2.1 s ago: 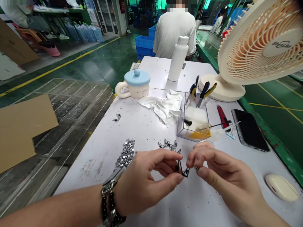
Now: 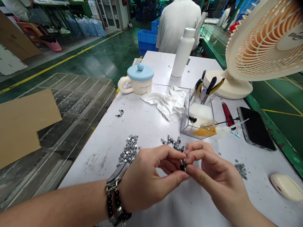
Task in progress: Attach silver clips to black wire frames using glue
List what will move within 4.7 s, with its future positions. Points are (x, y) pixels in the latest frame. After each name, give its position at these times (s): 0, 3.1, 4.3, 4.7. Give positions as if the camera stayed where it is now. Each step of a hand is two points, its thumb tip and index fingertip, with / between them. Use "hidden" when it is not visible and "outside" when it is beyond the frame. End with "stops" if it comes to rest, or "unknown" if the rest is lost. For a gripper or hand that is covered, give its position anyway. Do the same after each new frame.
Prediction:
black wire frame: (183, 165) (185, 175) (183, 176) (188, 175)
left hand: (190, 179)/(186, 163) (183, 183)/(191, 169) (181, 183)/(190, 178) (183, 182)/(193, 170)
right hand: (188, 166)/(187, 167) (232, 135)/(243, 119) (194, 171)/(191, 172) (198, 173)/(199, 161)

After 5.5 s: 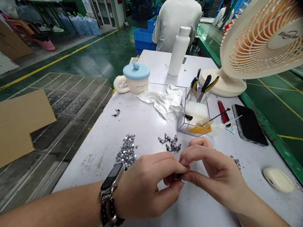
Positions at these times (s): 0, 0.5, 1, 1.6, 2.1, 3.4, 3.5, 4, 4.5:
black wire frame: (178, 176) (176, 168) (173, 162) (182, 170) (186, 174) (192, 187) stops
left hand: (178, 181)/(190, 179) (181, 180)/(187, 173) (181, 182)/(186, 177) (177, 173)/(187, 167) (181, 178)/(191, 171) (186, 196)/(199, 180) stops
right hand: (184, 171)/(185, 168) (187, 193)/(186, 171) (178, 191)/(184, 182) (248, 166)/(243, 163) (236, 154)/(231, 158) (200, 185)/(201, 181) (199, 184)/(200, 180) (199, 182)/(199, 180) (195, 182)/(200, 181)

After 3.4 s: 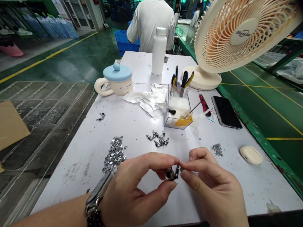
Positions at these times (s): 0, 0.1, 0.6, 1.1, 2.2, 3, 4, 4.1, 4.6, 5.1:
black wire frame: (173, 173) (173, 173) (173, 173) (174, 174) (180, 178) (176, 183) (172, 181) (168, 176) (163, 168) (159, 165)
left hand: (170, 183)/(177, 165) (170, 183)/(177, 165) (169, 182)/(177, 164) (169, 182)/(177, 166) (176, 187)/(174, 166) (179, 182)/(176, 185) (176, 183)/(169, 180) (169, 177)/(163, 177) (162, 166)/(157, 167) (161, 159)/(153, 165)
right hand: (182, 171)/(183, 167) (182, 171)/(182, 167) (182, 169)/(181, 167) (178, 170)/(182, 168) (183, 185)/(191, 168) (179, 186)/(182, 175) (181, 186)/(183, 167) (205, 153)/(215, 122) (203, 105)/(198, 102) unknown

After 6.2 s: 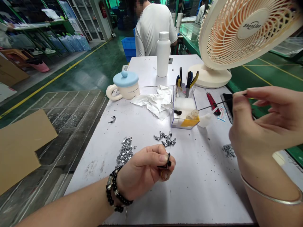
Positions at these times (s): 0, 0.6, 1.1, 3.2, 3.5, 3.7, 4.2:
black wire frame: (167, 163) (167, 163) (168, 164) (159, 153) (162, 156) (163, 156) (166, 154)
thin black glue applicator stick: (218, 104) (222, 99) (226, 94) (206, 106) (197, 121) (190, 133) (226, 103)
left hand: (167, 160)/(161, 162) (168, 159)/(163, 161) (168, 162)/(162, 163) (161, 150)/(154, 155) (164, 152)/(155, 156) (164, 153)/(157, 157) (171, 159)/(168, 159)
right hand: (231, 101)/(240, 91) (179, 122)/(169, 113) (250, 86)/(264, 73) (209, 102)/(208, 90) unknown

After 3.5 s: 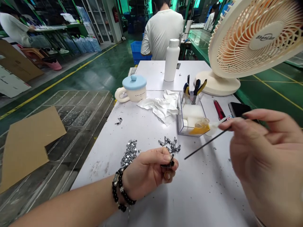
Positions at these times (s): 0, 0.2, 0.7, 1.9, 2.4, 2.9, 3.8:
black wire frame: (169, 163) (170, 163) (172, 162) (170, 146) hidden hidden hidden
black wire frame: (118, 121) (118, 121) (118, 121) (118, 121) (138, 131) (170, 146) (175, 153)
thin black glue applicator stick: (206, 130) (198, 142) (237, 114) (211, 116) stops
left hand: (171, 159)/(162, 162) (172, 160)/(164, 163) (178, 167)/(174, 167) (168, 139)/(164, 137) (127, 117)/(124, 115) (175, 157)/(167, 150) (175, 164)/(171, 150)

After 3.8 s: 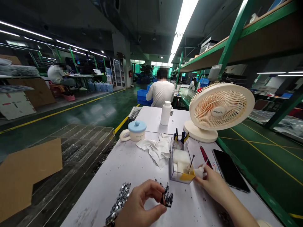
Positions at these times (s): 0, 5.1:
black wire frame: (167, 199) outside
small white glue bottle with long nozzle: (199, 172) (218, 163)
left hand: (166, 210)/(164, 195) outside
right hand: (195, 175)/(198, 175) (215, 162)/(226, 164)

